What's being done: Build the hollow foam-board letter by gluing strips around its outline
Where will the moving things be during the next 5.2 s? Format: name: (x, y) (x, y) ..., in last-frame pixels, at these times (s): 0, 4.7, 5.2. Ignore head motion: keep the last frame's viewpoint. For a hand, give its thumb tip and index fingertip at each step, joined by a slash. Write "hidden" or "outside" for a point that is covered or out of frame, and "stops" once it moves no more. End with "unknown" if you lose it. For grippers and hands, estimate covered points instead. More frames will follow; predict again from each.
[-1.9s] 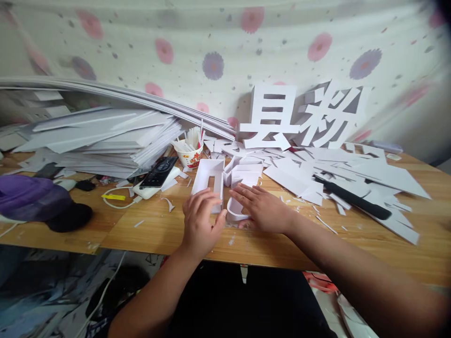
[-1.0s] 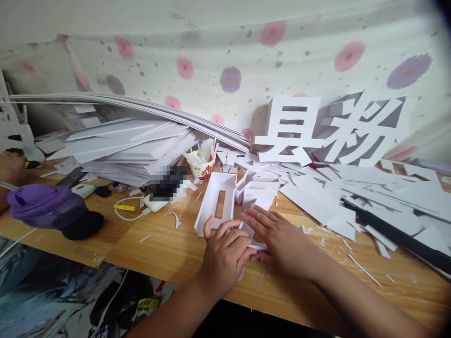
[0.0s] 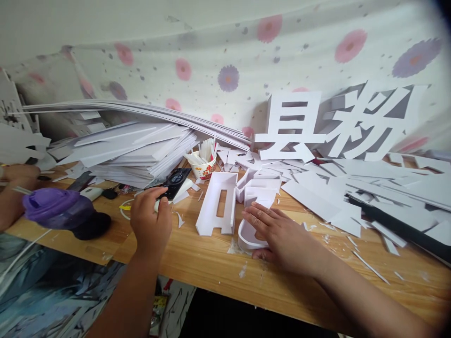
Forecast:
left hand: (169, 202)/(172, 194) (316, 258)/(309, 231) (316, 259)/(306, 228)
right hand: (254, 254)/(242, 215) (258, 243)/(253, 239) unknown

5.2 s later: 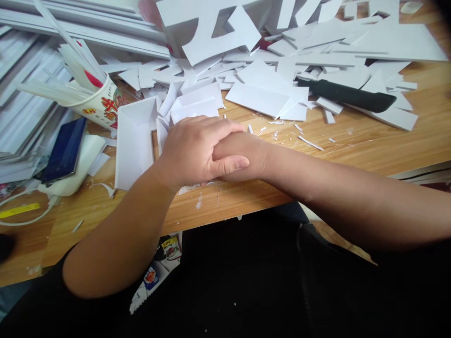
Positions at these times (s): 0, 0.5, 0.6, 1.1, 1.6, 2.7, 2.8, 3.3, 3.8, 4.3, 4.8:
left hand: (252, 163)/(246, 134) (249, 160)/(243, 129) (248, 158)/(242, 128) (164, 121)/(173, 118) (162, 123)/(170, 121) (123, 119)/(125, 120) (129, 120)/(126, 118) (146, 132)/(131, 142) (166, 150)/(166, 162) (164, 154)/(181, 150) (170, 152)/(183, 152)

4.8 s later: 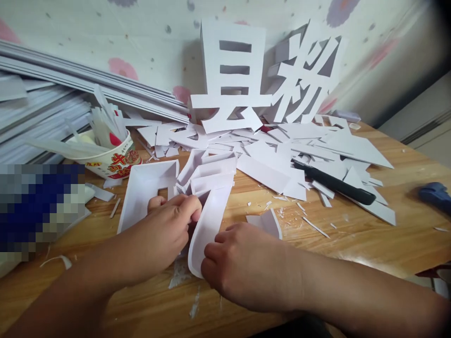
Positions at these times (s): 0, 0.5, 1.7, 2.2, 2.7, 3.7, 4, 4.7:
black utility knife: (334, 183) (334, 183) (334, 183) (334, 183) (334, 183) (334, 183) (329, 176) (317, 173)
long white foam-board strip: (263, 173) (263, 173) (281, 201) (268, 217) (257, 220) (262, 226) (278, 229) (280, 230)
left hand: (178, 225)/(193, 227) (192, 216)/(190, 217) unknown
right hand: (217, 273)/(219, 276) (251, 201)/(246, 204) (300, 201)/(296, 204) (292, 217)/(279, 219) (288, 225)/(274, 226) (281, 235)/(280, 238) (320, 179)/(310, 170) (324, 180)/(323, 175)

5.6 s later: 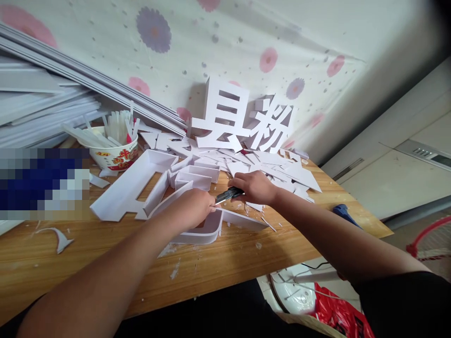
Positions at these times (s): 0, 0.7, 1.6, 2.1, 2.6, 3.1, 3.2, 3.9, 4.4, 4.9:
black utility knife: (238, 191) (240, 192) (236, 189) (235, 190) (236, 188) (303, 178) (302, 186) (293, 262) (290, 264) (290, 266)
long white foam-board strip: (242, 221) (241, 220) (240, 219) (240, 219) (244, 220) (286, 223) (284, 217) (278, 221) stops
left hand: (216, 210)/(212, 220) (214, 213)/(207, 222) (209, 214)/(206, 222) (208, 215)/(205, 220) (212, 207)/(211, 216) (252, 218)/(249, 224) (252, 218)/(249, 224) (251, 230)/(247, 235) stops
right hand: (230, 201)/(229, 188) (237, 194)/(237, 196) (234, 195)/(235, 195) (231, 195)/(233, 194) (233, 191)/(234, 192) (287, 184)/(293, 184) (290, 194)/(290, 189) (273, 242)/(275, 243) (271, 245)/(274, 244) (270, 245)/(272, 244)

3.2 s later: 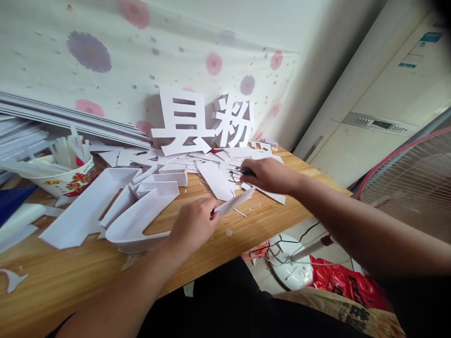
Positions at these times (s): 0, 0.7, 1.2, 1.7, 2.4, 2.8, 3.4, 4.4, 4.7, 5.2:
black utility knife: (252, 172) (257, 240) (256, 243) (256, 245) (255, 249) (255, 250) (255, 248) (254, 245) (258, 236) (234, 202)
long white foam-board strip: (235, 202) (237, 208) (238, 207) (237, 207) (236, 208) (237, 207) (236, 207) (234, 187) stops
small white foam-board rectangle: hidden hidden hidden hidden hidden hidden hidden (222, 216) (232, 223) (175, 195)
left hand: (213, 211)/(212, 217) (218, 222)/(216, 228) (218, 222)/(216, 226) (219, 222)/(217, 227) (219, 222)/(216, 226) (218, 221)/(216, 227) (218, 221)/(216, 225) (217, 215)/(214, 224) (227, 221)/(222, 227) (171, 189)/(169, 191)
right hand: (241, 181)/(243, 177) (237, 227)/(241, 228) (236, 230)/(242, 229) (236, 231)/(240, 230) (234, 233)/(238, 230) (237, 237)/(238, 237) (237, 236)/(238, 235) (240, 235)/(240, 233) (238, 226)/(239, 223) (226, 204)/(234, 198)

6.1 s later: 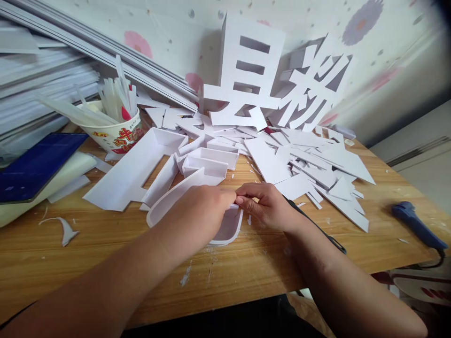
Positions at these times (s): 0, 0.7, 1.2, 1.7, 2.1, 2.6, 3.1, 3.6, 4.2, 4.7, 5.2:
black utility knife: (316, 225) (316, 225) (316, 225) (320, 202) (282, 175) (264, 185) (264, 189) (266, 185) (269, 200) stops
small white foam-board rectangle: (233, 205) (266, 190) (254, 200) (231, 176) (219, 163) (231, 167) (235, 171) (241, 184) (240, 181) (239, 181) (239, 185)
left hand: (225, 208)/(225, 216) (291, 252)/(281, 182) (264, 209)/(239, 188) (246, 186)/(237, 179) (235, 177)/(224, 178) (243, 179)/(223, 187) (249, 182)/(229, 192) (253, 191)/(234, 201) (248, 185)/(242, 197) (243, 184)/(241, 197) (243, 186)/(241, 202)
right hand: (237, 198)/(233, 206) (270, 210)/(280, 215) (279, 226)/(282, 214) (306, 205)/(296, 192) (266, 176)/(256, 171) (255, 175)/(256, 182) (253, 174)/(255, 184) (254, 173)/(254, 182) (255, 185)/(258, 195) (254, 184)/(257, 195) (254, 181)/(257, 192)

